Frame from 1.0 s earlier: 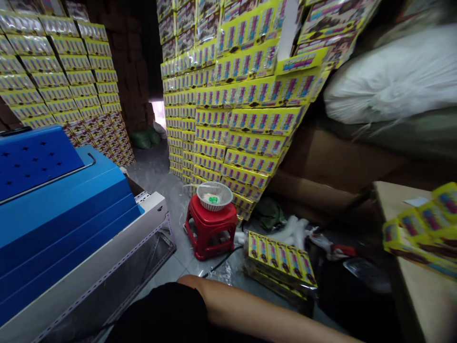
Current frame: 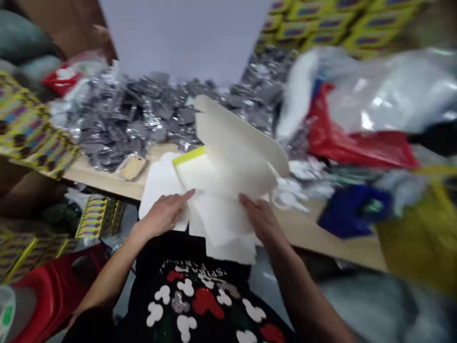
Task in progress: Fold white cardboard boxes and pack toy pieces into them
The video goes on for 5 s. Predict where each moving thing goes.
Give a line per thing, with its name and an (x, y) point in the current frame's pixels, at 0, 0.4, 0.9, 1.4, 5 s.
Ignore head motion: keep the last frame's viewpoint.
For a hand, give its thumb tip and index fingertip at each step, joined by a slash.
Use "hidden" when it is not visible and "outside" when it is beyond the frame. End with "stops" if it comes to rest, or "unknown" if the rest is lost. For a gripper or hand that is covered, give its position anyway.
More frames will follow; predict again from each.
yellow printed cardboard box with white interior: (218, 176) (186, 166) (186, 162) (198, 174) (204, 178)
left hand: (177, 210)/(190, 192) (179, 190)/(173, 190) (173, 194)/(177, 179) (175, 191)/(173, 198) (166, 181)/(172, 175)
right hand: (239, 198)/(231, 204) (217, 216)/(211, 191) (204, 175)/(207, 161) (208, 204)/(207, 202) (291, 197)/(289, 182)

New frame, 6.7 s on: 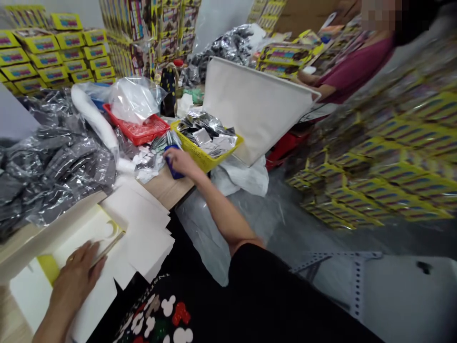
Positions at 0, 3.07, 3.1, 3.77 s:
yellow printed cardboard box with white interior: (79, 243) (92, 229) (94, 230) (88, 249)
silver foil sachet: hidden (190, 117) (179, 133) (95, 240)
left hand: (99, 259)/(97, 245) (108, 254)/(108, 242) (109, 253)/(109, 242) (108, 270)/(86, 258)
right hand: (174, 159)/(166, 155) (180, 124)/(186, 135) (170, 137)/(178, 145) (112, 226)/(99, 229)

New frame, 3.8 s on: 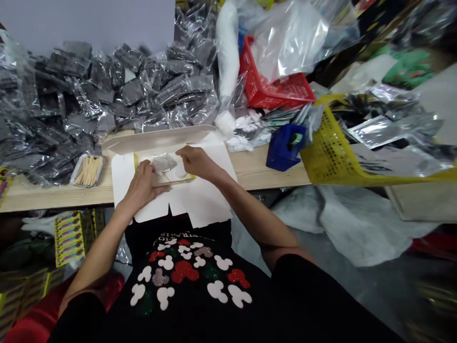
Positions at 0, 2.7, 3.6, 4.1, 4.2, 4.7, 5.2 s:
clear bag of dark toy pieces: hidden hidden outside outside (23, 117) (111, 167) (148, 157)
clear bag of dark toy pieces: hidden hidden hidden (119, 111) (175, 32) hidden hidden
right hand: (185, 160)/(173, 156) (166, 164)/(155, 158) (103, 150)/(68, 110) (96, 90)/(91, 92) outside (221, 109)/(204, 120) (194, 185)/(180, 182)

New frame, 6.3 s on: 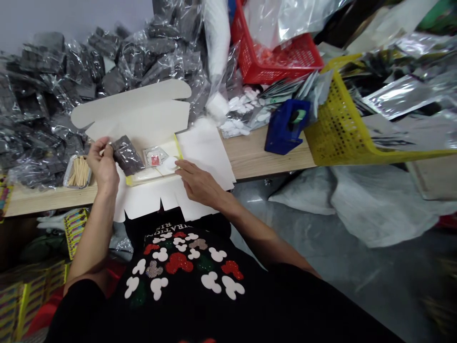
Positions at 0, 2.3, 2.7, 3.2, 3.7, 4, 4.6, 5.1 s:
yellow printed cardboard box with white interior: (151, 157) (154, 157) (154, 157) (156, 160) (156, 160) (159, 168) (149, 150) (149, 151)
clear bag of dark toy pieces: (127, 155) (145, 158) (144, 165) (143, 168) (143, 168) hidden hidden hidden
white sachet with green lettering: hidden (308, 61) (163, 153) (164, 155) (164, 155) hidden hidden hidden
left hand: (108, 142)/(107, 139) (149, 172)/(152, 165) (152, 171)/(149, 164) (114, 161)/(107, 154) (126, 150)/(129, 151) (146, 188)/(140, 161) (131, 147)/(127, 147) (120, 147)/(113, 139)
right hand: (187, 179)/(172, 176) (316, 55)/(299, 65) (176, 140)/(170, 138) (197, 133)/(190, 124) (184, 140)/(178, 138) (182, 180)/(172, 151) (186, 116)/(178, 116) (186, 144)/(176, 134)

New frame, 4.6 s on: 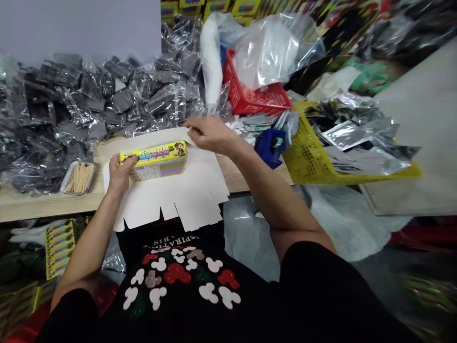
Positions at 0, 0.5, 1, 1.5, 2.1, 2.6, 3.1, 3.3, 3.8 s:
yellow printed cardboard box with white interior: (155, 160) (155, 161) (154, 161) (155, 159) (177, 156) (178, 155) (179, 157) (177, 159) (175, 162)
strip of clear tape: hidden hidden hidden hidden hidden hidden (284, 167) (219, 169) (194, 165)
left hand: (138, 157)/(133, 156) (129, 155)/(121, 147) (120, 153)/(121, 155) (127, 157)/(131, 157) (180, 158)/(184, 150) (182, 158)/(188, 149) (184, 160)/(188, 152) (185, 164)/(188, 158) (186, 167)/(191, 162)
right hand: (190, 134)/(183, 133) (188, 158)/(180, 148) (183, 157)/(179, 150) (182, 157)/(169, 148) (276, 144)/(272, 142) (280, 156)/(287, 158) (278, 171)/(280, 172) (225, 170)/(218, 167) (191, 164)/(199, 143)

